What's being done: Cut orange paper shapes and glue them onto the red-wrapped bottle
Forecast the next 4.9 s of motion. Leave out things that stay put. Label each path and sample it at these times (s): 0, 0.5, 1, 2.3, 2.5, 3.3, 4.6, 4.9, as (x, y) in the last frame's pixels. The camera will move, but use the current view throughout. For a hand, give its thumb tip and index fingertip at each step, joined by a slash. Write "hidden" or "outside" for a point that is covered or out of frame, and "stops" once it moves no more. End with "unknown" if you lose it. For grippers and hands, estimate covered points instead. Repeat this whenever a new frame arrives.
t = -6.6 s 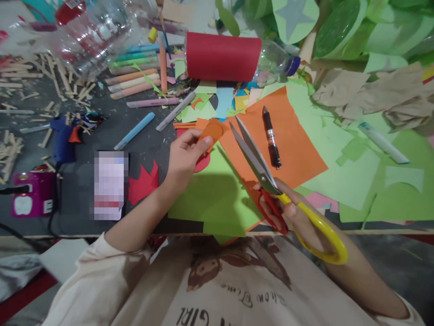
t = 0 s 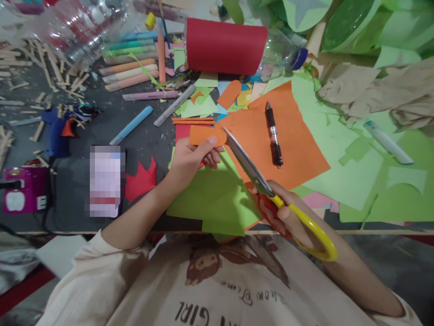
scissors with red and yellow handles: (274, 198) (274, 199) (276, 200) (327, 130) stops
small rounded orange paper cutout: (207, 136) (207, 134) (211, 140) (207, 123) (207, 118) (213, 126) (226, 146) (221, 138)
small rounded orange paper cutout: (229, 94) (229, 94) (229, 94) (229, 94) (223, 95) (228, 142) (248, 138) (237, 142)
left hand: (219, 135)/(217, 155) (216, 135)/(214, 156) (222, 147)/(216, 160) (213, 129)/(206, 142) (210, 127)/(208, 142) (220, 134)/(212, 136) (226, 151)/(224, 154) (226, 144)/(218, 149)
right hand: (277, 210)/(253, 201) (279, 216)/(252, 202) (283, 212)/(253, 202) (231, 107)/(236, 97) (219, 93)/(222, 80) (233, 150)/(235, 154) (250, 128)/(251, 138) (253, 134)/(241, 131)

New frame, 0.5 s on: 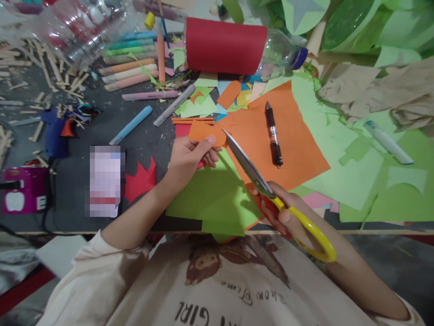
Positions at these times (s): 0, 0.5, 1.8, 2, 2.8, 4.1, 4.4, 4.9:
scissors with red and yellow handles: (274, 199) (276, 200) (326, 129) stops
small rounded orange paper cutout: (207, 134) (211, 140) (207, 123) (207, 118) (213, 126) (226, 146) (221, 138) (230, 148)
small rounded orange paper cutout: (229, 94) (229, 94) (229, 94) (223, 95) (228, 142) (248, 138) (237, 142) (240, 137)
left hand: (216, 135)/(214, 156) (222, 147)/(216, 160) (212, 128)/(206, 142) (209, 127)/(208, 142) (220, 134)/(211, 135) (225, 151)/(223, 154) (225, 144)/(218, 148) (230, 152)/(223, 154)
right hand: (279, 216)/(252, 202) (283, 212)/(253, 202) (230, 107)/(236, 97) (219, 93)/(222, 80) (233, 150)/(235, 154) (250, 127)/(251, 138) (253, 134)/(241, 131) (236, 140)/(236, 158)

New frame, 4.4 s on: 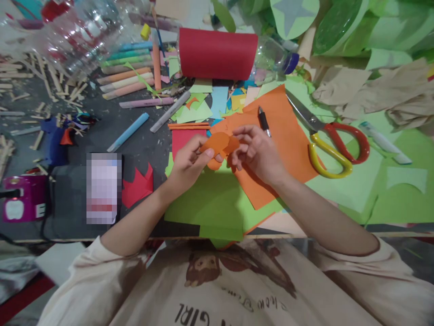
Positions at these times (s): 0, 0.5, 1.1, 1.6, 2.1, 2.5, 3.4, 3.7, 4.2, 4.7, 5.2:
small rounded orange paper cutout: (216, 143) (225, 152) (213, 158) (209, 150) (208, 151) (210, 156) (213, 159) (212, 158) (213, 159) stops
small rounded orange paper cutout: (228, 149) (231, 144) (237, 148) (237, 142) (237, 141) (234, 146) (245, 150) (245, 150) (247, 151) (245, 152) (241, 158)
left hand: (219, 150)/(214, 154) (224, 157)/(218, 159) (224, 158)/(219, 160) (223, 154)/(209, 154) (223, 155)/(209, 145) (223, 154)/(215, 149) (226, 162)/(221, 151) (225, 160)/(221, 152) (227, 161)/(223, 153) stops
right hand: (246, 139)/(236, 136) (230, 146)/(232, 163) (222, 157)/(228, 155) (237, 140)/(238, 145) (236, 143)/(243, 137) (229, 151)/(239, 140) (229, 148)/(238, 168) (229, 148)/(237, 167) (231, 148)/(237, 168) (229, 148)/(237, 169) (227, 157)/(237, 173)

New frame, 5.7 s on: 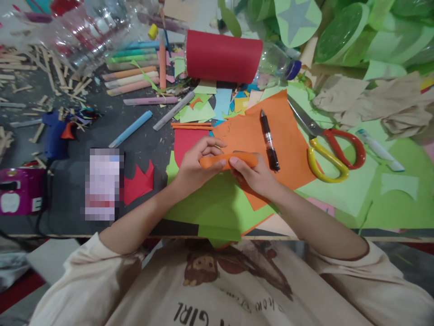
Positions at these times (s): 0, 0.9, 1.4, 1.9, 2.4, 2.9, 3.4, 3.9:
small rounded orange paper cutout: (215, 162) (218, 154) (222, 146) (229, 136) hidden hidden hidden (224, 147)
small rounded orange paper cutout: (244, 160) (250, 152) (255, 147) (261, 140) (257, 139) (257, 141) stops
blue hot glue gun: (58, 129) (58, 129) (57, 125) (121, 125) (189, 124) (194, 128) (194, 127) (190, 123)
left hand: (227, 163)/(221, 150) (159, 114)/(153, 127) (88, 134)/(69, 140) unknown
right hand: (228, 156)/(238, 176) (235, 146)/(248, 169) (241, 139)/(248, 166) (249, 130)/(251, 157) (243, 130)/(250, 156) (242, 132)/(251, 157) (242, 133)/(247, 158) (242, 135)/(249, 159)

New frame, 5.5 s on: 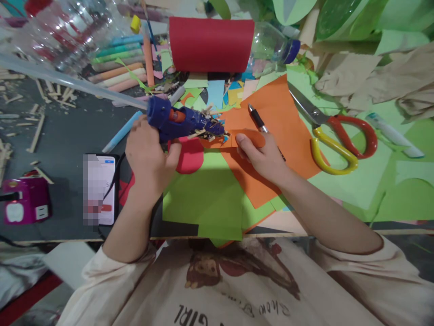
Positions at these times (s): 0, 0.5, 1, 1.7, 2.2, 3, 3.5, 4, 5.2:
small rounded orange paper cutout: (217, 145) (214, 143) (215, 140) (204, 142) (210, 147) (210, 148) (210, 148) (210, 148) (234, 136)
small rounded orange paper cutout: (250, 139) (248, 140) (251, 138) (267, 126) (244, 142) (239, 144) (238, 145) (238, 145) (237, 151)
blue hot glue gun: (178, 121) (76, 95) (63, 113) (46, 136) stops
left hand: (174, 144)/(156, 122) (135, 135)/(101, 102) unknown
right hand: (234, 132)/(247, 156) (232, 134)/(247, 156) (235, 130)/(245, 157) (252, 119)/(258, 141) (237, 138)/(251, 159) (237, 141)/(248, 160) (234, 143)/(243, 161) (235, 143)/(245, 162) (234, 146)/(231, 158)

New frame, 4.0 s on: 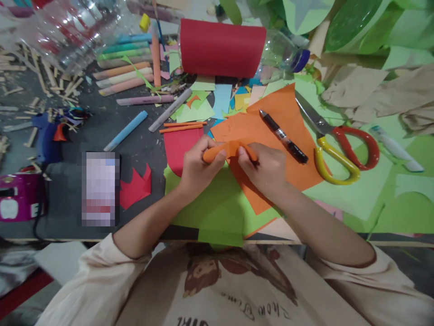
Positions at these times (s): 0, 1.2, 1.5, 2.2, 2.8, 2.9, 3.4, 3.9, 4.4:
small rounded orange paper cutout: (216, 152) (241, 142) (242, 142) (232, 141) (228, 154) stops
small rounded orange paper cutout: (243, 150) (243, 157) (245, 158) (234, 146) (231, 158) stops
left hand: (230, 149)/(212, 158) (234, 150)/(225, 153) (236, 152)/(225, 154) (227, 147)/(213, 149) (229, 149)/(218, 133) (234, 155)/(224, 138) (236, 159)/(224, 140) (239, 158)/(223, 140) (238, 157)/(219, 138)
right hand: (241, 148)/(250, 168) (241, 152)/(236, 163) (239, 154)/(231, 160) (265, 135)/(254, 146) (225, 163)/(240, 167) (228, 157)/(237, 160) stops

